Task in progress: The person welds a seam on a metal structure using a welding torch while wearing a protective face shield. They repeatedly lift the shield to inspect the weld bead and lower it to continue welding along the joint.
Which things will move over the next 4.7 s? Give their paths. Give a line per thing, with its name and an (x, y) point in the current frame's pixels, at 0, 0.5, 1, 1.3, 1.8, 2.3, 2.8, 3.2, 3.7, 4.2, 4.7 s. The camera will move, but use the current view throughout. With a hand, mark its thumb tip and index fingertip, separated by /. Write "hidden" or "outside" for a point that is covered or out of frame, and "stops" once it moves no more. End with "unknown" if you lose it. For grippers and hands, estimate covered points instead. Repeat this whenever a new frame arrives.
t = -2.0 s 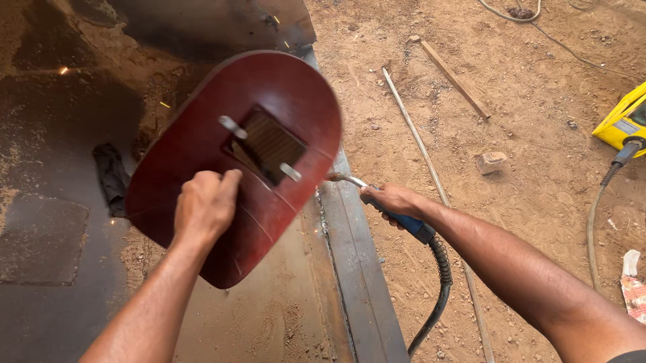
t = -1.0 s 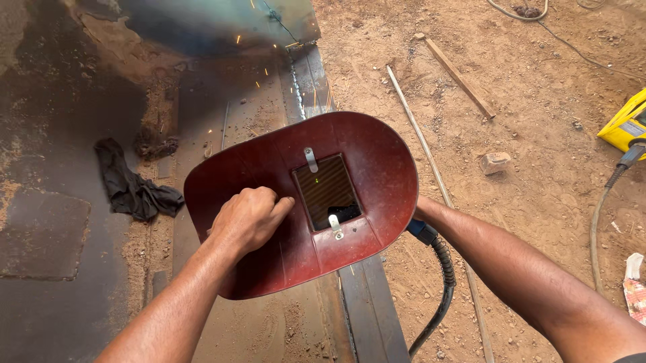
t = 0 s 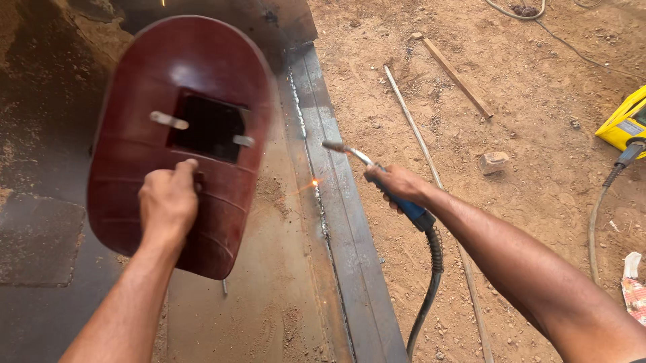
dark red welding face shield: (182, 147) (200, 161) (201, 168) (221, 173) (277, 197) (306, 208) (305, 209) (303, 210) (303, 210) (300, 210) (229, 175)
blue-handled welding torch: (394, 193) (395, 177) (395, 207) (393, 207) (412, 219) (433, 230) (432, 230) (431, 229) (431, 228) (427, 227) (393, 201)
left hand: (189, 160)/(191, 191) (203, 168)/(205, 205) (205, 172)/(195, 206) (222, 176)/(210, 208) (270, 192)/(251, 219) (294, 204)/(269, 224) (292, 205)/(270, 228) (292, 207)/(268, 229) (292, 205)/(269, 225) (288, 206)/(266, 233) (228, 180)/(229, 214)
right hand: (367, 169)/(375, 187) (384, 158)/(377, 165) (377, 189)/(386, 209) (371, 190)/(381, 211) (373, 191)/(380, 207) (377, 189)/(381, 204) (376, 187)/(379, 202) (376, 187)/(378, 201) (376, 187)/(377, 201) (377, 188)/(378, 201) (373, 183)/(378, 200)

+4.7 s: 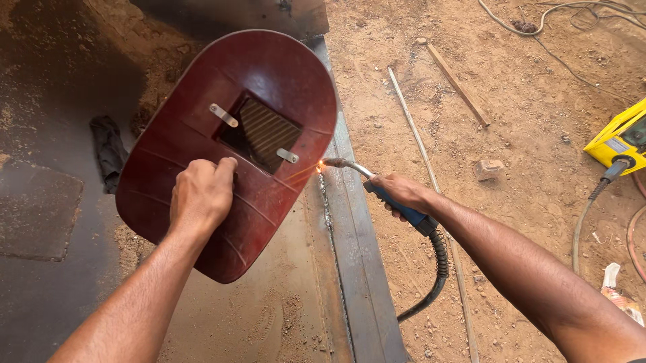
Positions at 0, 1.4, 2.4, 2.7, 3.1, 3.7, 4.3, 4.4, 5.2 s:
dark red welding face shield: (230, 155) (307, 196) stops
blue-handled welding torch: (392, 197) (425, 226) stops
left hand: (229, 160)/(227, 196) (297, 191)/(271, 211) (297, 194)/(271, 219) (297, 195)/(271, 219) (296, 196)/(272, 222) (297, 195)/(271, 220) (295, 195)/(270, 222) (297, 192)/(272, 216) (295, 196)/(271, 223)

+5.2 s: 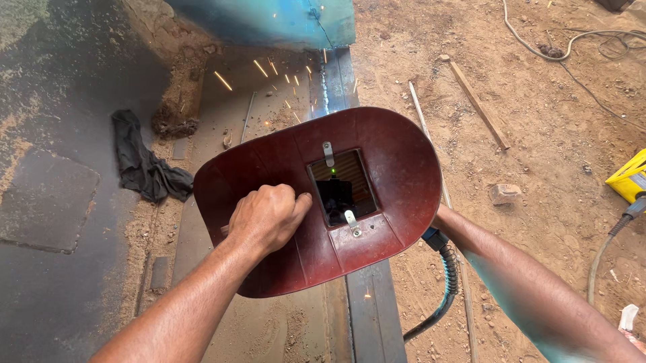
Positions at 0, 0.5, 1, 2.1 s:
dark red welding face shield: (317, 201) (317, 202) (273, 161) (259, 150)
blue-handled welding torch: (431, 235) (431, 235) (415, 180) (409, 217)
left hand: (309, 198)/(284, 225) (309, 197)/(282, 221) (270, 166)/(262, 198) (263, 160)/(269, 188)
right hand: (387, 194)/(389, 200) (387, 194)/(389, 198) (397, 169)/(405, 167) (395, 205)/(394, 205)

